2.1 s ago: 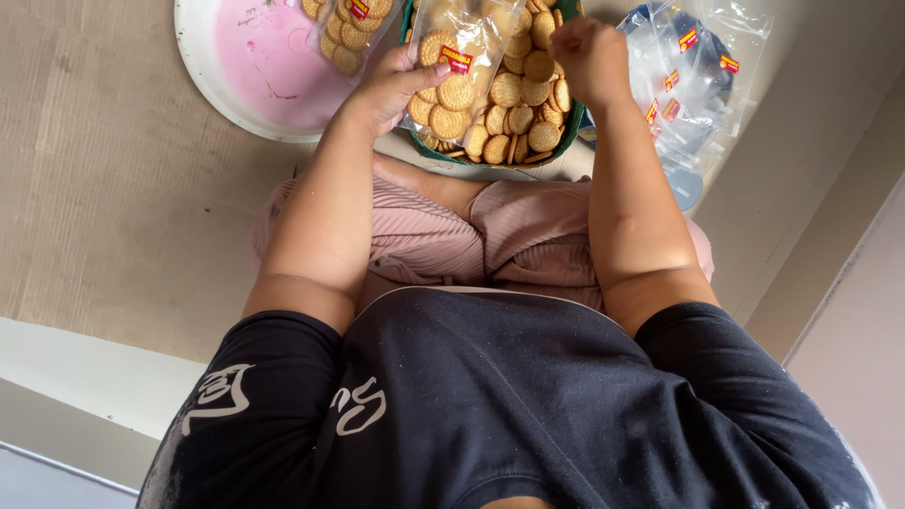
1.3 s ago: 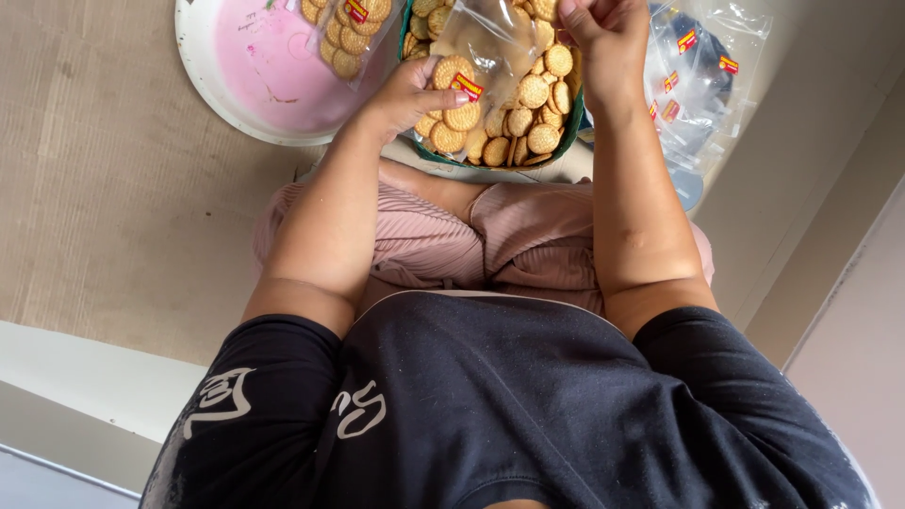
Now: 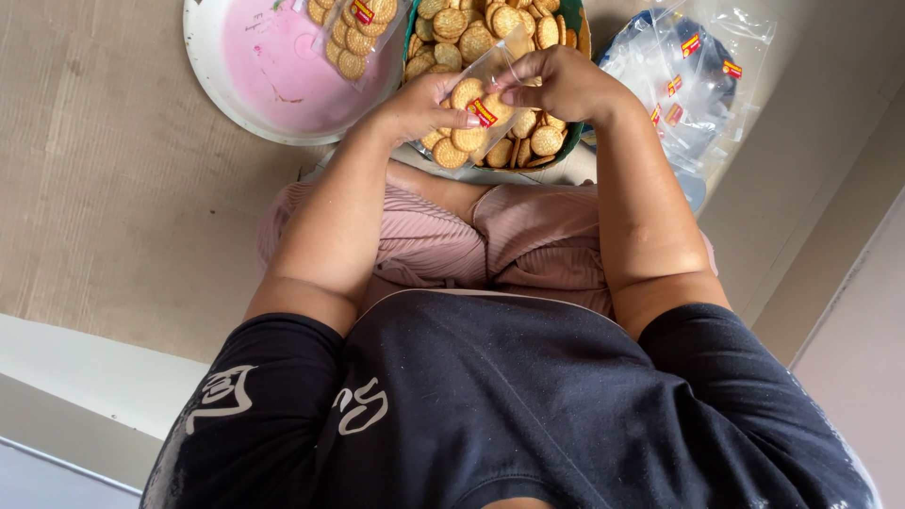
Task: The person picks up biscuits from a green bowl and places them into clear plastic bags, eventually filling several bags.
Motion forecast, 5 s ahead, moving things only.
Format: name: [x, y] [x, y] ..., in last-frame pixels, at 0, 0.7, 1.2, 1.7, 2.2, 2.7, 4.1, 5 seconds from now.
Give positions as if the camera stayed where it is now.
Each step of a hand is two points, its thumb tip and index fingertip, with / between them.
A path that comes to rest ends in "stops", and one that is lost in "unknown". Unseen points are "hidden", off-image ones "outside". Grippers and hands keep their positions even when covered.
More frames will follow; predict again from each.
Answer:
clear plastic bag with red label: [478, 105] [477, 106] [479, 114] [480, 120] [478, 113] [457, 80] [468, 102] [470, 119]
round biscuit: [498, 106] [491, 111] [494, 118] [495, 125] [494, 122] hidden hidden hidden
round biscuit: hidden hidden hidden hidden hidden hidden [526, 29] [498, 98]
left hand: [467, 126]/[481, 94] [474, 126]/[480, 101] [477, 126]/[487, 101] [476, 128]/[489, 108] [467, 139]/[485, 102] [454, 99]/[457, 72] [453, 129]/[472, 95] [460, 139]/[478, 110]
right hand: [509, 104]/[497, 92] [510, 106]/[492, 86] [516, 95]/[497, 84] [520, 98]/[496, 82] [510, 80]/[508, 71] [514, 83]/[524, 78] [544, 34]/[546, 14] [518, 104]/[508, 96]

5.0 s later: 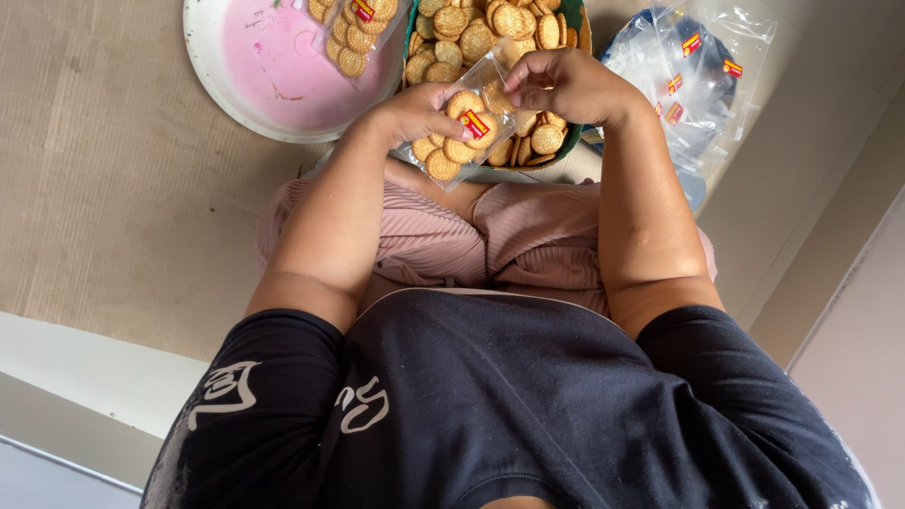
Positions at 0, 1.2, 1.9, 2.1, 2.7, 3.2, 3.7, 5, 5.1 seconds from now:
clear plastic bag with red label: [471, 117] [474, 111] [468, 96] [460, 86] [452, 75] [455, 87] [465, 101] [472, 112] [472, 112]
round biscuit: [499, 96] [481, 80] [470, 68] [457, 53] [442, 37] [450, 56] [466, 79] [473, 91] [473, 93]
round biscuit: hidden hidden hidden hidden hidden [535, 38] [530, 35] [515, 83] [512, 90]
left hand: [461, 137]/[479, 108] [468, 128]/[482, 106] [467, 95]/[469, 90] [457, 79]/[455, 80] [442, 66]/[446, 60] [450, 82]/[449, 77] [461, 104]/[467, 95] [468, 117]/[474, 100] [466, 120]/[475, 101]
right hand: [519, 103]/[510, 95] [500, 80]/[503, 61] [519, 45]/[523, 29] [538, 24]/[539, 9] [485, 144]/[469, 121] [545, 34]/[550, 18] [544, 37]/[548, 18] [529, 77]/[523, 69] [540, 88]/[520, 68]

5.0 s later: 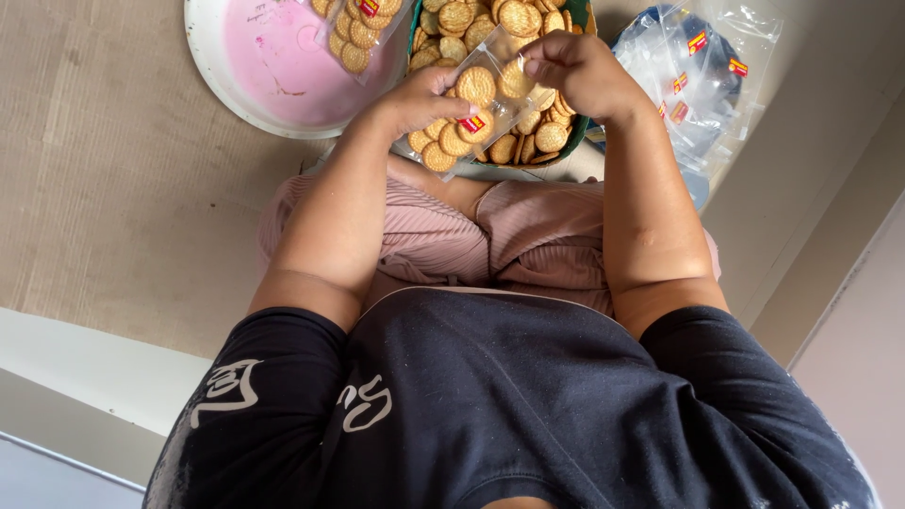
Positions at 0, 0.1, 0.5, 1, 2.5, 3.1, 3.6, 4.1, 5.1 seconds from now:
clear plastic bag with red label: [474, 107] [474, 108] [474, 111] [474, 111] [491, 86] [488, 98] [484, 134] [474, 115] [488, 116]
round biscuit: [518, 78] [515, 85] [505, 92] [498, 104] hidden hidden hidden hidden hidden
left hand: [470, 113]/[476, 95] [468, 115]/[477, 96] [473, 110]/[479, 92] [474, 114]/[483, 85] [491, 388]/[620, 343] [465, 406]/[569, 360] [500, 97]/[503, 82] [479, 65]/[477, 59] [478, 68]/[484, 68]
right hand: [532, 72]/[526, 64] [543, 83]/[522, 63] [531, 74]/[515, 70] [508, 96]/[497, 66] [535, 59]/[545, 55] [527, 72]/[535, 66] [517, 105]/[528, 60] [496, 66]/[499, 68] [506, 63]/[512, 67]

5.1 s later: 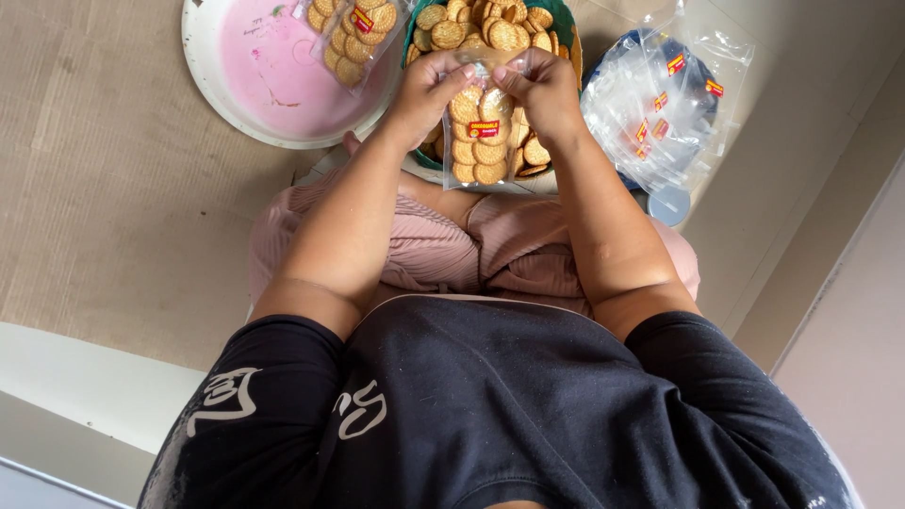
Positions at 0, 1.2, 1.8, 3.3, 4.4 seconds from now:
clear plastic bag with red label: [481, 124] [481, 130] [488, 128] [348, 49] [361, 23]
left hand: [471, 78]/[477, 77] [472, 88]/[474, 91] [468, 83]/[472, 85] [346, 64]/[306, 2] [363, 73]/[329, 7]
right hand: [498, 73]/[504, 77] [489, 86]/[495, 86] [512, 75]/[514, 80] [407, 21]/[398, 25] [727, 31]/[740, 16]

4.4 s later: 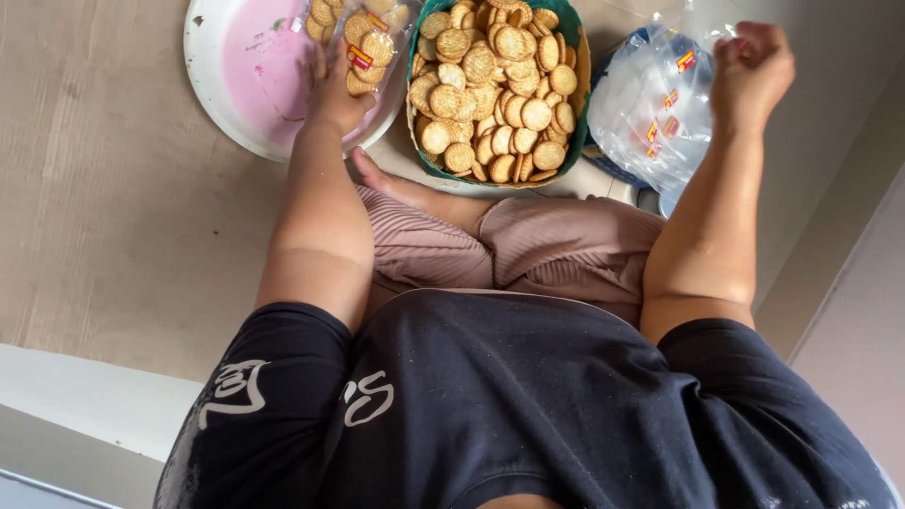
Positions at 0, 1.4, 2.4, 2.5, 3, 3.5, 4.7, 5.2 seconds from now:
clear plastic bag with red label: [368, 51] [385, 60] [344, 82] stops
clear plastic bag with red label: [714, 64] [714, 64] [617, 18] [545, 23] [413, 104] [440, 153] [454, 131] [443, 129]
left hand: [370, 97]/[337, 37] [410, 110]/[403, 72] [488, 68]/[542, 81] [447, 59]/[533, 69] [351, 49]/[444, 30] [441, 120]/[495, 94] [445, 87]/[482, 98] [428, 82]/[469, 100]
right hand: [724, 43]/[737, 28] [671, 137]/[713, 134] [643, 36]/[648, 35] [573, 77]/[569, 73] [460, 175]/[468, 176] [490, 121]/[489, 82] [538, 73]/[543, 62] [517, 120]/[540, 98]

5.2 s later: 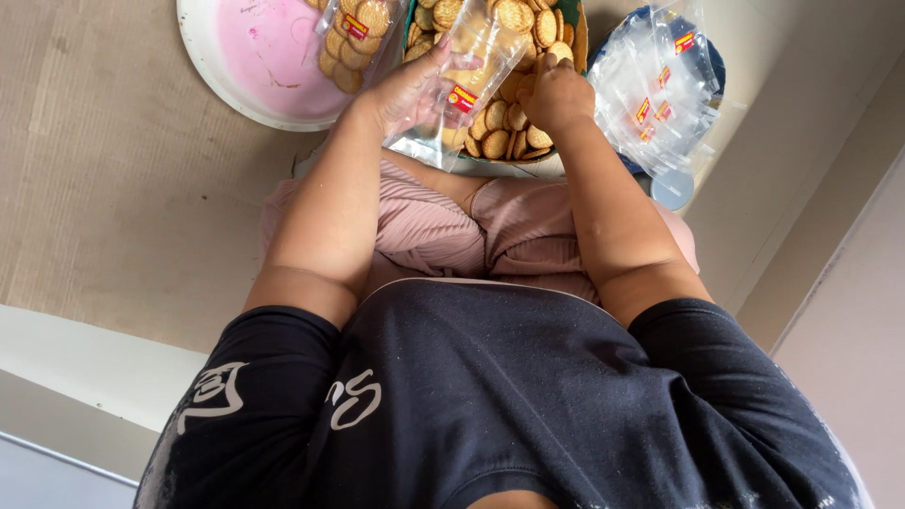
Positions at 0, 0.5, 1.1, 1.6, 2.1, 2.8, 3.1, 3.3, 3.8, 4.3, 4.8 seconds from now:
clear plastic bag with red label: [462, 88] [459, 92] [462, 104] [464, 93] [461, 90] [458, 94] [459, 95] [459, 100] [462, 104] [488, 26] [483, 35]
round biscuit: hidden hidden [509, 48] [446, 112] [429, 142] [423, 145] [422, 148] [421, 148] [425, 152] [433, 40] [424, 15]
round biscuit: hidden hidden hidden hidden hidden [538, 30] [546, 26] [527, 21] [475, 98] [453, 29] [450, 15]
left hand: [443, 41]/[483, 64] [444, 44]/[483, 77] [451, 55]/[488, 90] [438, 34]/[490, 82] [433, 30]/[487, 75] [436, 40]/[480, 84] [442, 47]/[484, 91] [445, 48]/[487, 91] [450, 55]/[486, 98] [446, 73]/[452, 42] [435, 42]/[437, 29]
right hand: [528, 91]/[553, 68] [546, 80]/[552, 78] [528, 40]/[523, 31] [542, 20]/[527, 23] [504, 92]/[530, 67] [554, 36]/[551, 16] [554, 31]/[556, 17] [544, 25]/[542, 20] [511, 54]/[496, 71] [543, 23]/[545, 33] [533, 73]/[516, 60]

